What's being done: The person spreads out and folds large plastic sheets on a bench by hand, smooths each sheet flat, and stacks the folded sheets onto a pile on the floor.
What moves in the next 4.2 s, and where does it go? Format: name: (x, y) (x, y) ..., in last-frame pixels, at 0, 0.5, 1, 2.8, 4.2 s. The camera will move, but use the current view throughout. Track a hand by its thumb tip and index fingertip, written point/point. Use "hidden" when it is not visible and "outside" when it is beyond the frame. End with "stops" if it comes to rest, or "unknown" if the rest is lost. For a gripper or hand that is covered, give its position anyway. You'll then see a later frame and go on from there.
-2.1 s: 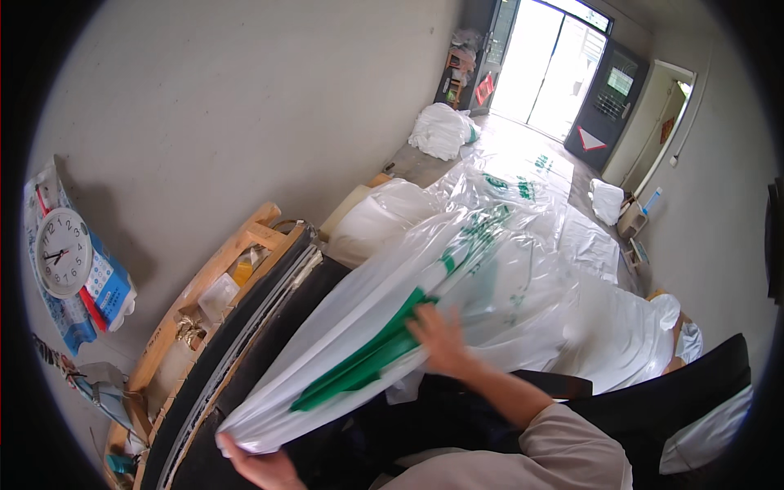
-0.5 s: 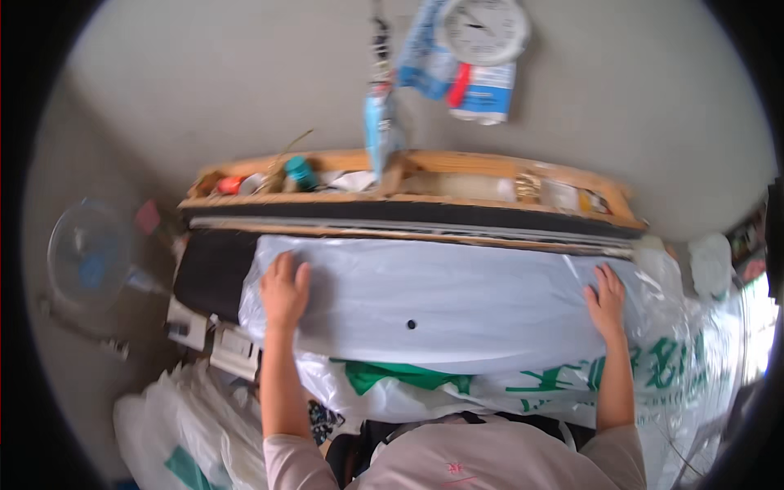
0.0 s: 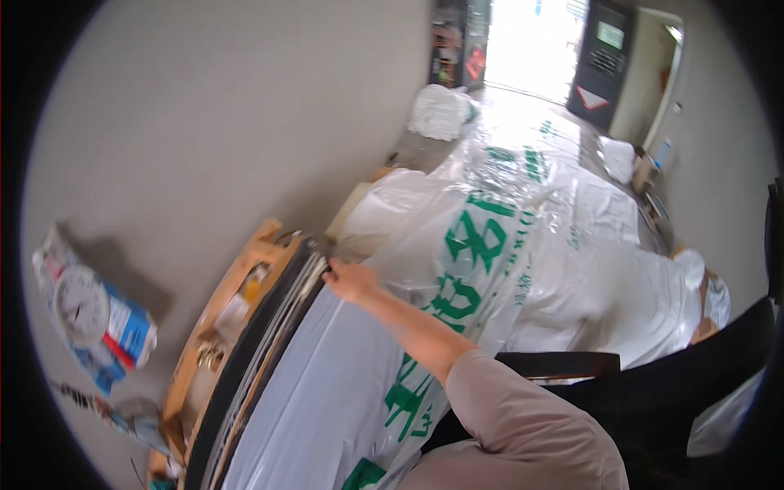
large white plastic sheet with green print: (423, 312) (458, 289) (456, 296) (419, 347) (343, 413)
right hand: (328, 279)/(337, 265) (488, 265)/(490, 257) (635, 291)/(633, 293) (350, 467)/(333, 456) (384, 285)/(379, 261)

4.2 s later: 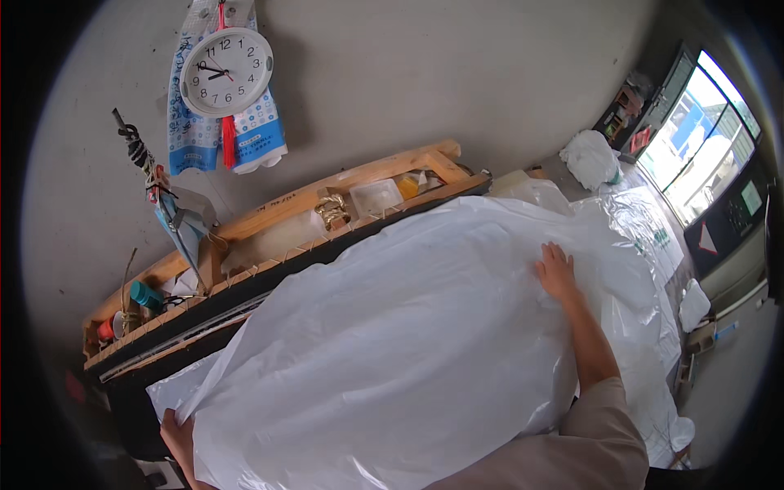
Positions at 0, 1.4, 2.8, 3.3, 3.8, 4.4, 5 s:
large white plastic sheet with green print: (423, 343) (322, 385) (484, 335) (454, 351) (450, 355) (317, 368) (355, 337)
left hand: (185, 415)/(176, 416) (204, 399)/(178, 391) unknown
right hand: (516, 264)/(523, 243) (476, 257)/(478, 234) (527, 263)/(534, 250) (465, 289)/(472, 264) (468, 268)/(471, 261) (478, 211)/(485, 206) (485, 184)/(482, 189)

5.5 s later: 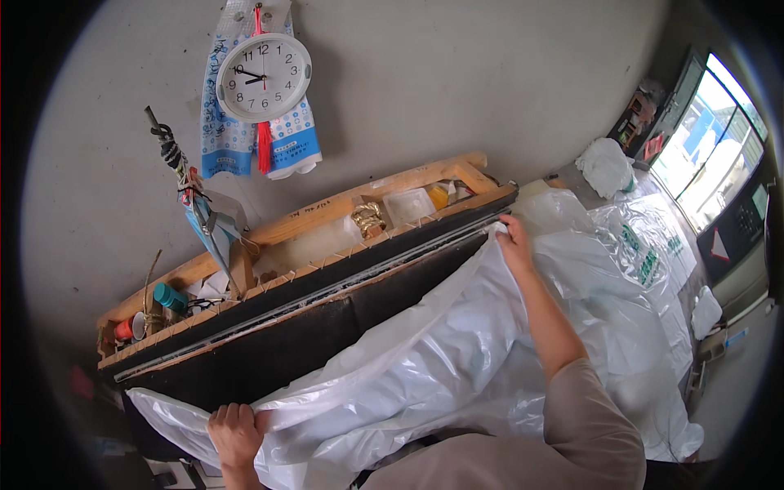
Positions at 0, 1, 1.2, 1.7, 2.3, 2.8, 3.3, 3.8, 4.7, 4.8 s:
large white plastic sheet with green print: (435, 374) (421, 379) (452, 377) (466, 358) (370, 394) (368, 405) (457, 363) (461, 368) (436, 372) (362, 400)
left hand: (216, 398)/(205, 398) (190, 399)/(189, 399) (169, 417)/(168, 416) (170, 408)/(169, 407) (165, 416)/(165, 418) (164, 416)/(164, 417) (162, 415)/(158, 412) (154, 424)/(149, 422) (161, 464)/(160, 453) (147, 430)/(151, 424)
right hand: (496, 235)/(502, 216) (347, 425)/(345, 413) (452, 415)/(448, 399) (498, 254)/(508, 236) (312, 436)/(310, 430) (480, 423)/(496, 401) (631, 193)/(631, 185) (522, 312)/(526, 287) (509, 239)/(506, 237) (545, 198)/(545, 197)

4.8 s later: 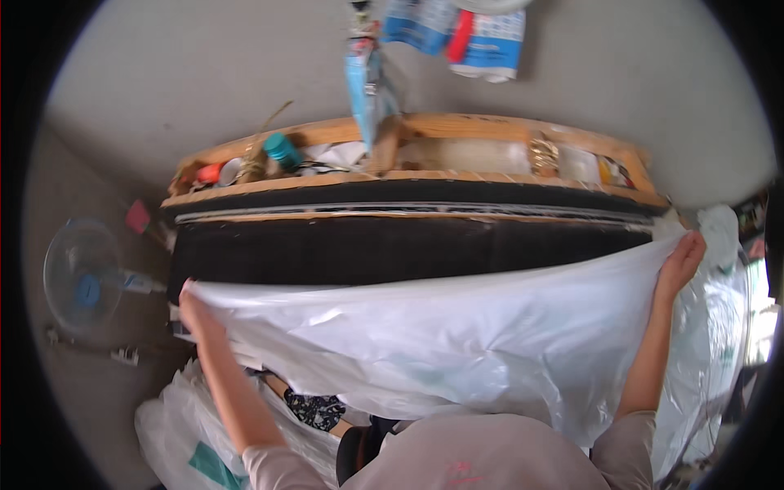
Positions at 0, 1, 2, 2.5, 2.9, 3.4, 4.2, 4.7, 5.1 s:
large white plastic sheet with green print: (466, 343) (511, 296) (519, 349) (534, 356) (545, 335) (506, 345) (519, 343) (538, 347) (531, 352)
left hand: (187, 282)/(194, 276) (197, 253)/(192, 247) (283, 278)/(284, 276) (243, 276)/(240, 272) (246, 276)/(243, 272) (220, 279)/(218, 276) (219, 280)/(216, 277) stops
right hand: (688, 234)/(686, 233) (649, 225)/(657, 224) (560, 315)/(572, 293) (600, 316)/(603, 313) (641, 256)/(647, 252) (583, 303)/(595, 284) (605, 361)/(613, 358) (658, 331)/(661, 325) (624, 371)/(629, 361)

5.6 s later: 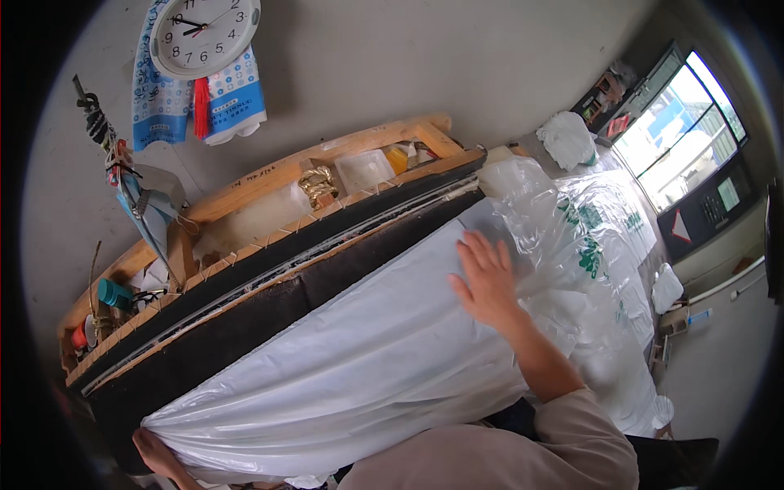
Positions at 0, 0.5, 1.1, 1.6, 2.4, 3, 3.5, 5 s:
large white plastic sheet with green print: (410, 349) (428, 354) (311, 359) (328, 339) (449, 359) (459, 322) (409, 337) (435, 354)
left hand: (138, 432)/(134, 430) (146, 487)/(142, 488) (125, 375)/(124, 377) (119, 378)/(115, 376) (256, 483)/(247, 484) (219, 347)/(234, 334) (136, 407)/(141, 409) (127, 425)/(128, 423)
right hand: (452, 278)/(463, 244) (443, 247)/(444, 234) (464, 179)/(470, 178) (461, 162)/(466, 178) (398, 381)/(391, 375) (507, 289)/(506, 278) (445, 334)/(450, 291) (557, 370)/(552, 356)

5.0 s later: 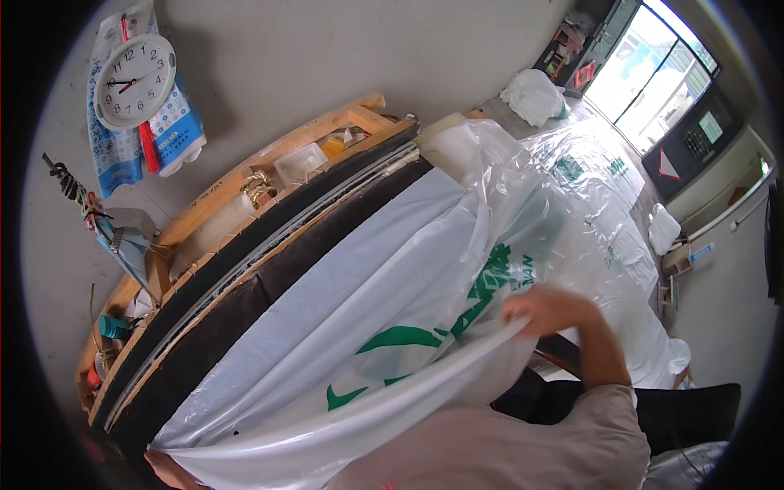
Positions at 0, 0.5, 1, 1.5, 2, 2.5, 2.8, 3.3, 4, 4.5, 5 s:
large white plastic sheet with green print: (404, 331) (382, 314) (378, 309) (398, 318) (296, 373) (281, 350) (306, 323) (351, 347) (365, 373) (361, 369) (369, 379)
left hand: (148, 450)/(149, 449) (150, 449)/(148, 450) (158, 458)/(158, 456) (158, 486)/(160, 486) (147, 441)/(149, 440) (134, 387)/(130, 393) (130, 400)/(124, 402) (191, 468)/(185, 466) (238, 433)/(230, 431) (220, 439)/(220, 436) (226, 455)/(218, 449)
right hand: (531, 332)/(523, 317) (473, 148)/(482, 130) (436, 227)/(436, 202) (415, 243)/(412, 224) (436, 157)/(437, 154) (445, 125)/(442, 132) (422, 140)/(432, 134) (379, 238)/(374, 211) (393, 303)/(395, 266) (411, 307)/(418, 273) (409, 264)/(413, 257)

